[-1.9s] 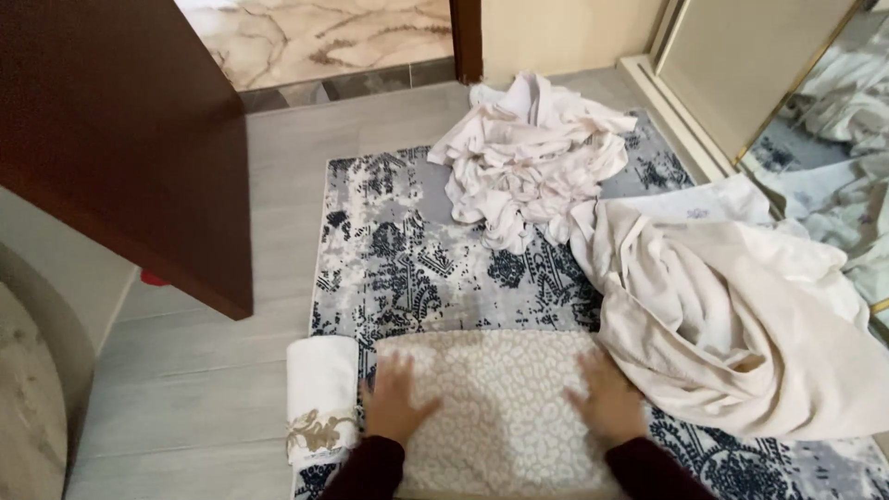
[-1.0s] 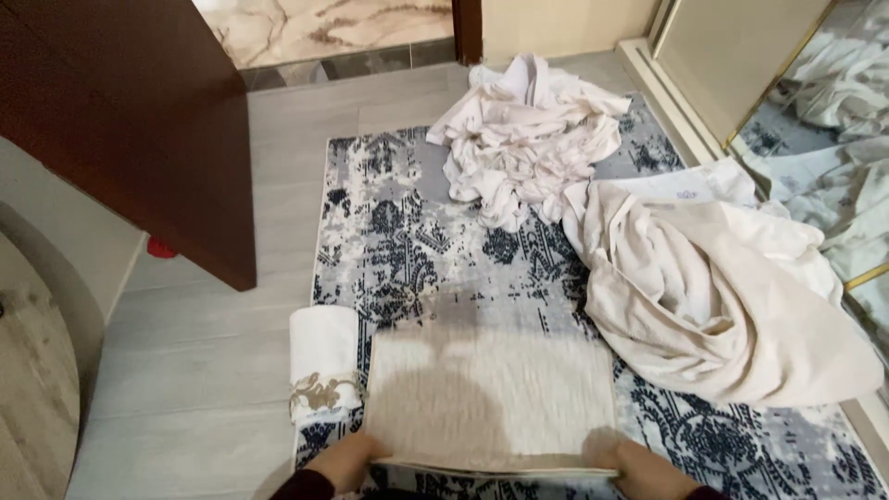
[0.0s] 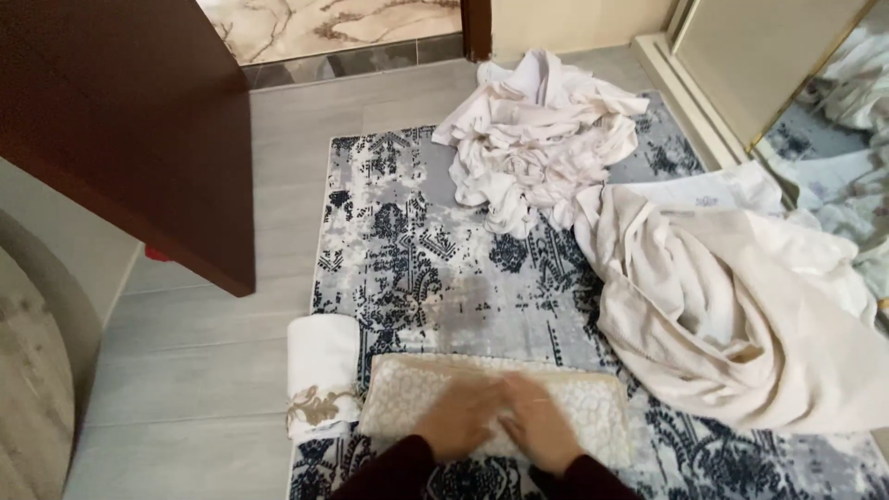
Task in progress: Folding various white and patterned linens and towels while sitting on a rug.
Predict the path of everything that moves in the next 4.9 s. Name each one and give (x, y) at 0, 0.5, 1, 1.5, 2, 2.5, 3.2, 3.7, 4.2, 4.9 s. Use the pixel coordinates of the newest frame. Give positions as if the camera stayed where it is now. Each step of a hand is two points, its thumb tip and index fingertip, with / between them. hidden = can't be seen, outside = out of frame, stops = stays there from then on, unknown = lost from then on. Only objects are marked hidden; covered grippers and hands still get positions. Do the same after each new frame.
beige leopard-pattern towel: (493, 406) (497, 404) (469, 363) (461, 354) (473, 371) (478, 374) (492, 396) (499, 398) (520, 389) (428, 351)
left hand: (485, 430)/(497, 397) (405, 397)/(387, 384) (505, 419)/(504, 393) (483, 451)/(503, 424) (483, 471)/(491, 452) (474, 432)/(480, 414) (462, 467)/(492, 448) (485, 408)/(472, 385) (505, 411)/(518, 378) (417, 370)/(402, 362)
right hand: (507, 418)/(507, 376) (594, 399)/(606, 388) (531, 451)/(522, 476) (521, 421)/(526, 414) (513, 422)/(514, 426) (506, 456)/(492, 417) (491, 428)/(490, 418) (523, 411)/(517, 397) (544, 372)/(529, 382) (423, 378)/(435, 356)

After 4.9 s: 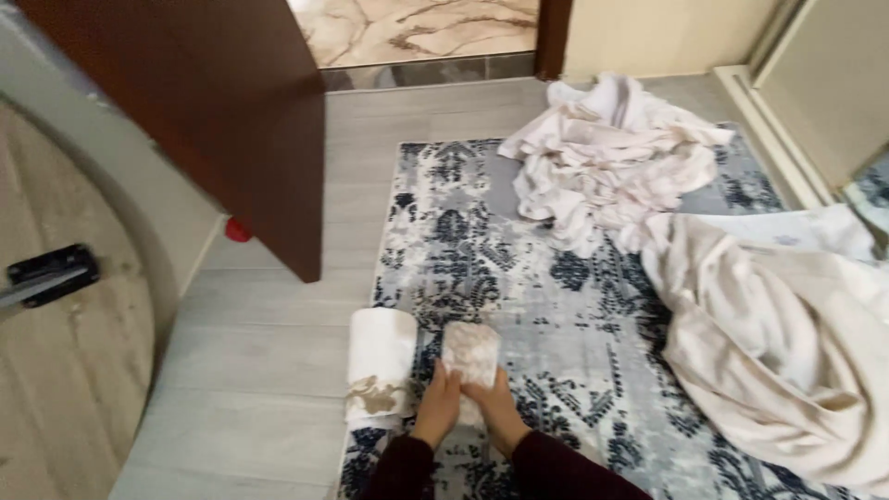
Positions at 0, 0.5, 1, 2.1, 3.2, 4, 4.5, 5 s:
beige leopard-pattern towel: (471, 357) (443, 386) (436, 349) (434, 374) stops
plain white towel: (785, 361) (785, 361) (785, 361) (785, 361) (738, 399) (586, 487) (592, 492) (641, 417)
left hand: (459, 375)/(443, 365) (460, 410)/(423, 349) (432, 362)/(412, 348) (414, 363)/(378, 331) (545, 478)/(555, 471) (547, 416)/(560, 397) (527, 385)/(522, 376) (397, 350)/(395, 348)
right hand: (467, 383)/(479, 363) (460, 377)/(442, 358) (437, 379)/(457, 345) (565, 424)/(563, 397) outside/(678, 479) outside outside outside

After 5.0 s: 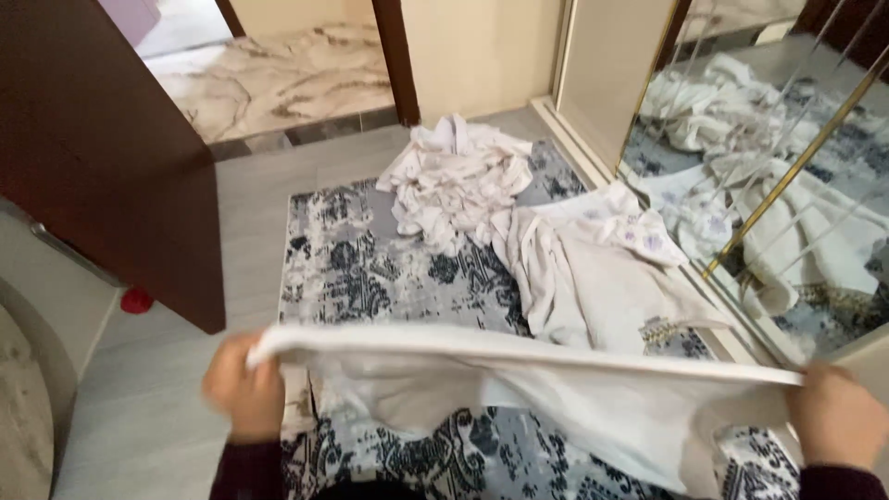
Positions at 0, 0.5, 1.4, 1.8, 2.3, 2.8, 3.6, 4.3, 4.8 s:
plain white towel: (535, 382) (542, 402) (472, 333) (470, 368) (466, 380) (446, 391) (495, 415) (560, 398) (526, 351)
left hand: (273, 338)/(271, 337) (495, 394)/(495, 385) (313, 318)/(318, 315) (332, 325)/(329, 310) (390, 319)/(390, 324) (292, 321)/(297, 325) (482, 391)/(468, 364) (426, 431)/(417, 418) (368, 322)/(367, 312)
right hand: (799, 385)/(804, 389) (550, 409)/(554, 408) (624, 344)/(614, 330) (593, 339)/(596, 320) (565, 402)/(563, 379) (629, 364)/(607, 362) (513, 433)/(502, 349) (655, 344)/(645, 325) (700, 254)/(692, 251)

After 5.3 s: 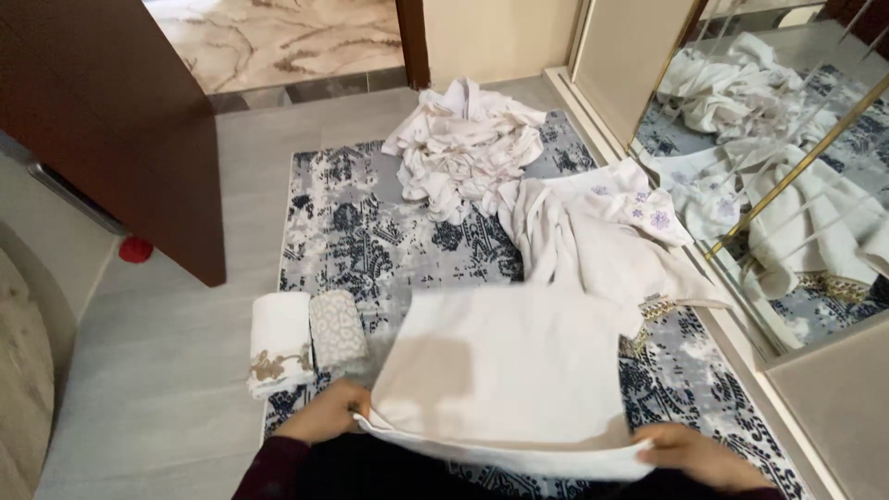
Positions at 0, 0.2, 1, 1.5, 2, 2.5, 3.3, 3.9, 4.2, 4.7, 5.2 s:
plain white towel: (500, 378) (502, 393) (500, 381) (493, 374) (501, 369) (503, 377) (436, 314) (449, 320) (439, 323) (445, 312) (451, 323)
left hand: (362, 426)/(363, 420) (368, 419)/(376, 410) (438, 348)/(435, 328) (428, 344)/(414, 316) (442, 381)/(435, 342) (418, 362)/(415, 357) (410, 287)/(409, 300) (473, 425)/(472, 404) (436, 420)/(446, 414) (440, 389)/(447, 385) (443, 396)/(456, 381)
right hand: (643, 451)/(635, 452) (619, 449)/(610, 450) (532, 372)/(533, 356) (558, 364)/(581, 338) (579, 385)/(608, 363) (586, 391)/(595, 389) (461, 412)/(442, 391) (494, 408)/(483, 399) (502, 398)/(491, 388) (496, 358)/(497, 354) (495, 371)/(492, 352)

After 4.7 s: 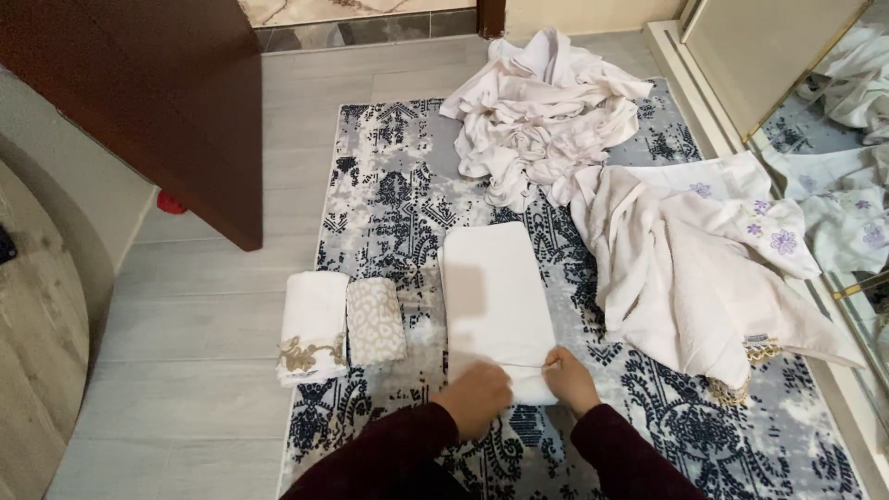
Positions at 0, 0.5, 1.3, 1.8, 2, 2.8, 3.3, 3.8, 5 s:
plain white towel: (497, 312) (504, 327) (512, 340) (499, 354) (503, 353) (515, 339) (389, 300) (344, 310) (327, 333)
left hand: (485, 403)/(493, 399) (485, 406)/(501, 391) (470, 397)/(503, 372) (479, 387)/(476, 361) (479, 376)/(475, 349) (498, 342)/(487, 330) (404, 317)/(393, 295) (347, 321)/(327, 307) (606, 409)/(583, 359)
right hand: (547, 369)/(548, 364) (549, 391)/(547, 367) (551, 372)/(554, 381) (539, 374)/(539, 356) (536, 346)/(541, 341) (529, 337)/(523, 346) (431, 335)/(435, 317) (484, 432)/(484, 430) (594, 373)/(607, 367)

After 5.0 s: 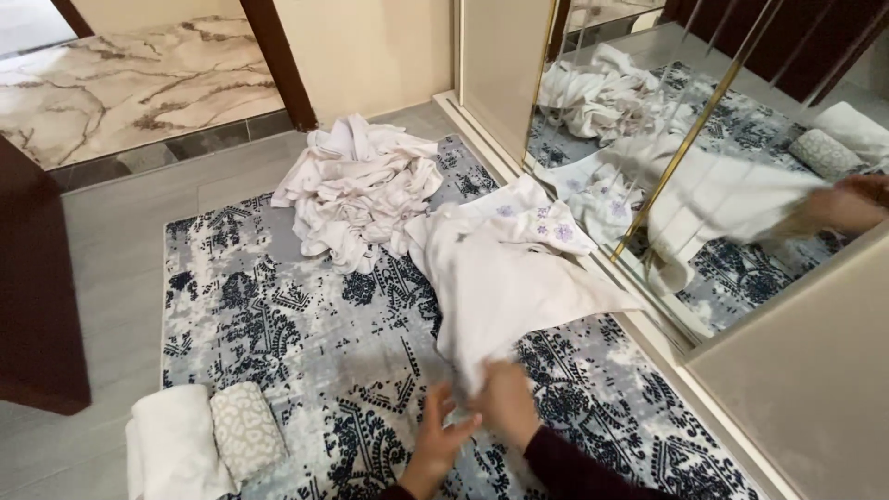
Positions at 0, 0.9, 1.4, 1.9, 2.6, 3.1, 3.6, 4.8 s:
white towel with gold trim: (507, 299) (542, 375) (413, 499) outside outside (360, 463) (445, 476) (434, 398)
left hand: (480, 422)/(455, 384) (433, 477)/(434, 447) outside outside outside (237, 397)/(238, 390) (266, 392)/(266, 376) outside/(405, 447)
right hand: (468, 393)/(478, 383) (451, 463)/(441, 441) (556, 395)/(548, 375) (777, 353)/(774, 362) outside (560, 472)/(544, 457) (591, 345)/(619, 336) (542, 473)/(557, 439)

